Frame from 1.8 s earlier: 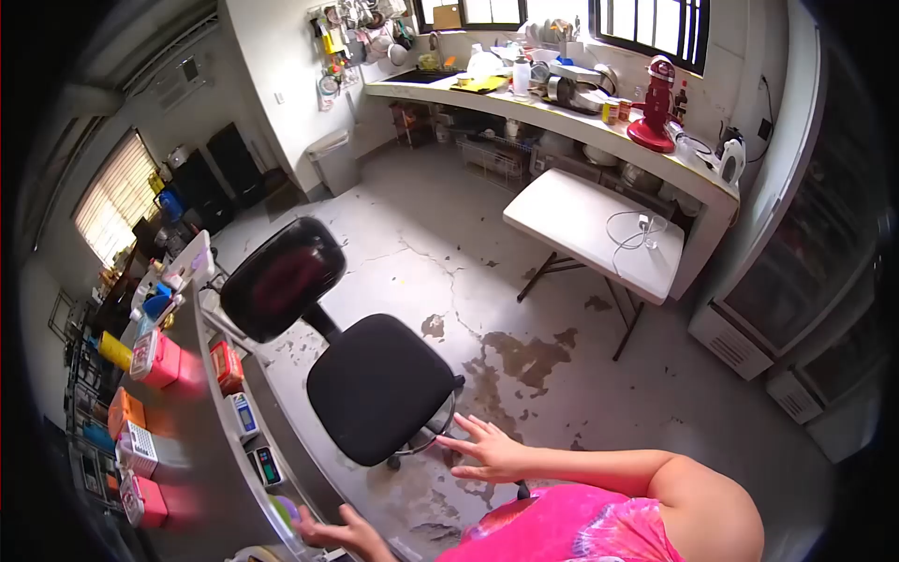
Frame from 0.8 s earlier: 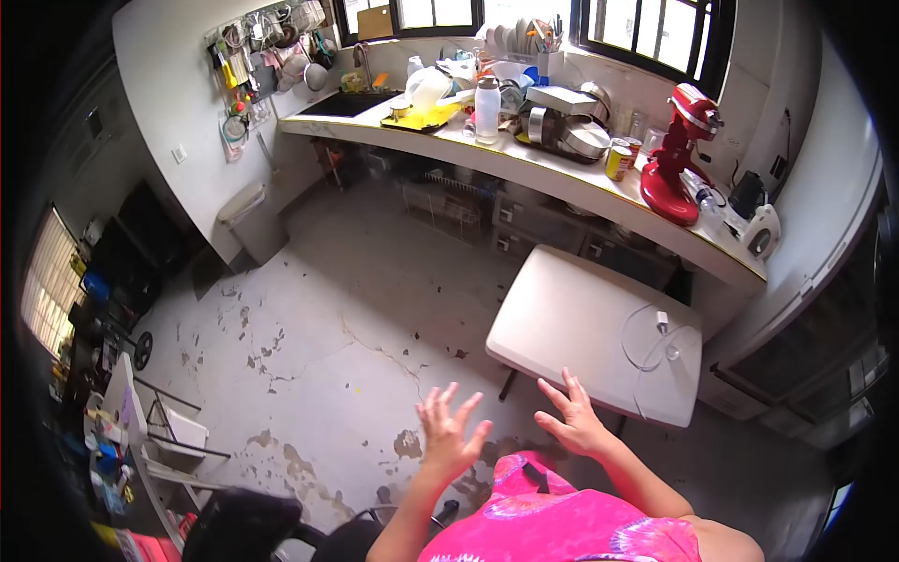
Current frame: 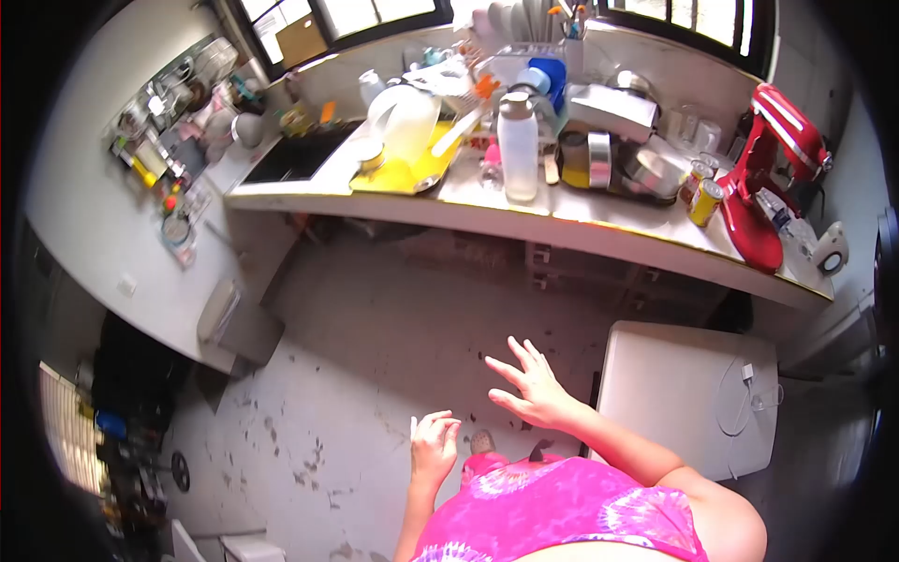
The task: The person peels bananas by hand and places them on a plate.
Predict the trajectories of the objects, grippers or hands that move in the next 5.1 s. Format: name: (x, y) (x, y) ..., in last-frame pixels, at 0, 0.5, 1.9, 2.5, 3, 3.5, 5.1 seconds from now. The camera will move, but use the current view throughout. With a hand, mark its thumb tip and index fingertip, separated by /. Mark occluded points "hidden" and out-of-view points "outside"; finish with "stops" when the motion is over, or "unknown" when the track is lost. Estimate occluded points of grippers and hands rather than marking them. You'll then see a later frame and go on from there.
stainless steel mixing bowl: (629, 87) (629, 87) (624, 91) (627, 89) (624, 84) (628, 79) (437, 121)
left hand: (456, 427)/(456, 426) (476, 252)/(470, 268) (565, 162)/(568, 155) (579, 154)/(583, 147) (593, 146)/(598, 141) (586, 153)/(591, 150) (386, 232)/(389, 226)
right hand: (493, 399)/(491, 361) (591, 178)/(594, 173) (651, 93)/(651, 95) (647, 92)/(648, 94) (645, 85)/(644, 86) (657, 80)/(650, 77) (489, 112)/(489, 97)

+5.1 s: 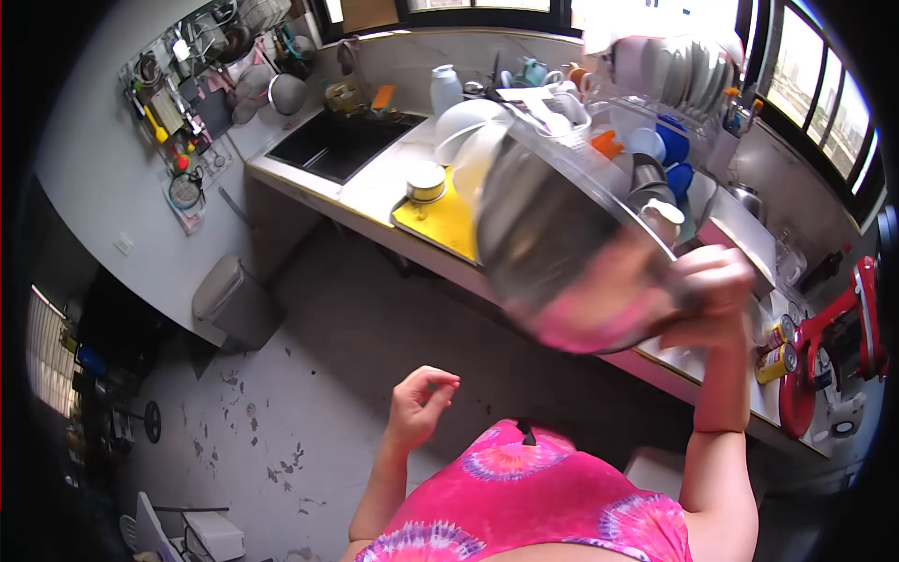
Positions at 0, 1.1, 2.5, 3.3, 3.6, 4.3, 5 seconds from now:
stainless steel mixing bowl: (576, 246) (343, 286) (269, 521) outside outside hidden hidden
translucent plastic mixing bowl: (466, 132) (470, 127) (174, 430) outside hidden hidden hidden
left hand: (449, 386)/(455, 380) (334, 325)/(334, 324) (287, 539)/(283, 534) outside outside unknown
right hand: (687, 322)/(692, 284) (454, 121)/(459, 125) (220, 442)/(207, 447) outside outside unknown

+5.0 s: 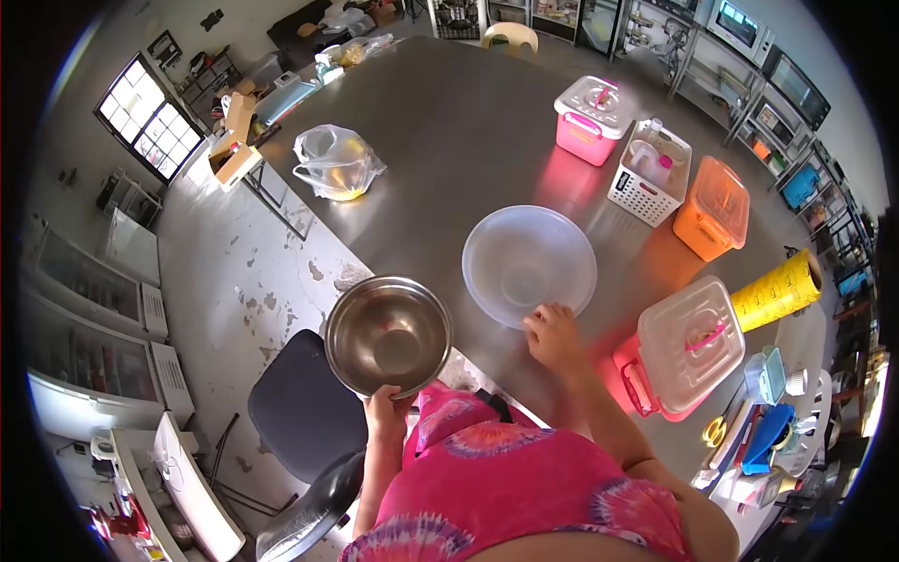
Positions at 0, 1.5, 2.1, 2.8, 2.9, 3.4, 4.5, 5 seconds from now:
stainless steel mixing bowl: (389, 337) (419, 189) (419, 189) (420, 188) (419, 184) (432, 134) stops
translucent plastic mixing bowl: (530, 267) (530, 275) (533, 277) (524, 251) (523, 250) (500, 230) (413, 147) (430, 174)
left hand: (396, 388)/(390, 370) (486, 254)/(491, 255) (489, 256)/(495, 249) (434, 227)/(432, 226) (412, 218)/(414, 219) (423, 192)/(442, 200) (274, 190)/(342, 130) (287, 229)/(359, 158)
right hand: (532, 330)/(529, 324) (508, 291)/(501, 252) (511, 283)/(501, 251) (538, 278)/(553, 249) (553, 279)/(585, 255) (521, 267)/(552, 256) (481, 192)/(507, 154) (505, 216)/(524, 178)

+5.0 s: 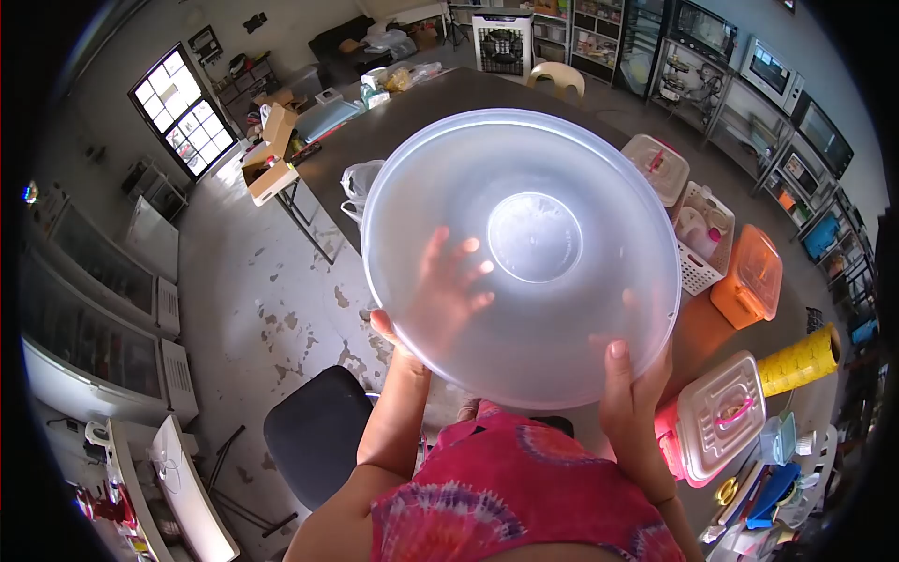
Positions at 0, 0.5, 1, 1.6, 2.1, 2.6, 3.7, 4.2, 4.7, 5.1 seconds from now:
translucent plastic mixing bowl: (521, 257) (559, 296) (556, 321) (555, 287) stops
plastic bag of bananas: (360, 188) (360, 188) (360, 188) (360, 188) (360, 188) (366, 151) (397, 193) (446, 234) (514, 258) (545, 275)
left hand: (370, 315)/(446, 229) (475, 288)/(503, 287) (394, 416)/(378, 402) (389, 490)/(382, 480) (380, 343)/(381, 339) (380, 195)/(385, 181) (390, 234)/(395, 216) (431, 258)/(435, 254) (481, 279)/(484, 269) (515, 304)/(518, 288)
right hand: (620, 339)/(634, 294) (620, 339)/(624, 315) (584, 364)/(595, 344) (572, 332)/(584, 322) (515, 351)/(521, 343) (420, 277)/(431, 258) (452, 253)/(462, 253) (488, 295)/(493, 299) (551, 308)/(558, 310) (561, 392)/(567, 382)

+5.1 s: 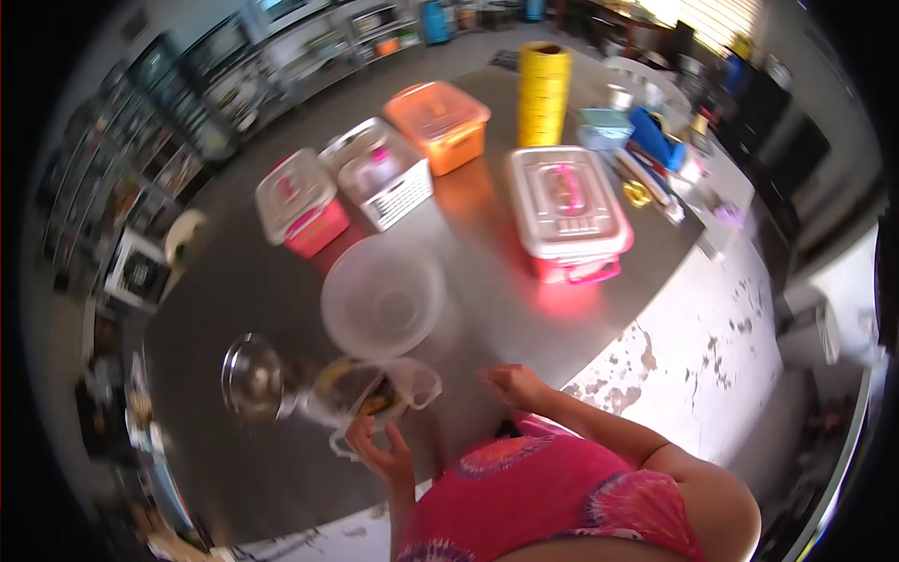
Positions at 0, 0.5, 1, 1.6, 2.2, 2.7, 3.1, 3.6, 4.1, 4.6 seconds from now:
plastic bag of bananas: (362, 393) (443, 392) hidden hidden hidden hidden hidden hidden hidden hidden
left hand: (388, 422)/(371, 417) (520, 369)/(534, 362) (722, 427)/(725, 423) (787, 445)/(789, 448) unknown
right hand: (491, 382)/(482, 372) (642, 423)/(643, 426) (696, 474)/(696, 467) (764, 497)/(759, 502) unknown

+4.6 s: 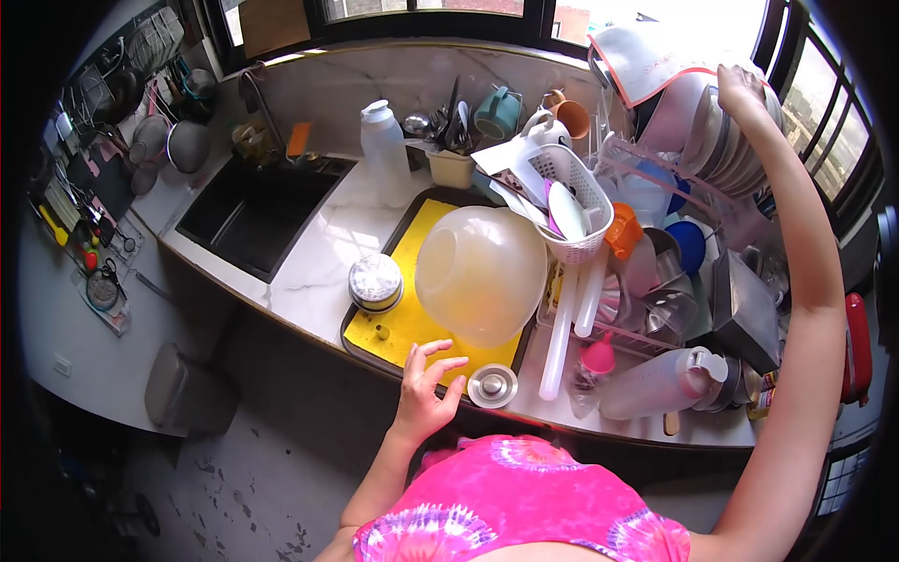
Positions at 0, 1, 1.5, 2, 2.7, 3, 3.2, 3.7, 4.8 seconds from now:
large white plate: (721, 138) (731, 133) (737, 145) (728, 160) (742, 194) (779, 227) (788, 269) (787, 338) (745, 386)
small white plate: (701, 131) (701, 131) (701, 131) (686, 141) (663, 184) (676, 184) (693, 181) (731, 178) (731, 131)
left hand: (462, 379)/(462, 363) (496, 369)/(500, 354) (498, 378)/(502, 363) (686, 234)/(673, 185) (669, 188)/(684, 141) (674, 183)/(678, 149) (715, 169)/(709, 130) (753, 128)/(760, 123) (726, 151)/(724, 120)
right hand: (732, 89)/(726, 78) (735, 84)/(729, 79) (734, 91)/(730, 89) (711, 93)/(703, 84) (731, 133)/(730, 117) (805, 195)/(804, 186) (830, 263)/(824, 254) (830, 373)/(830, 344) (792, 435)/(797, 401)

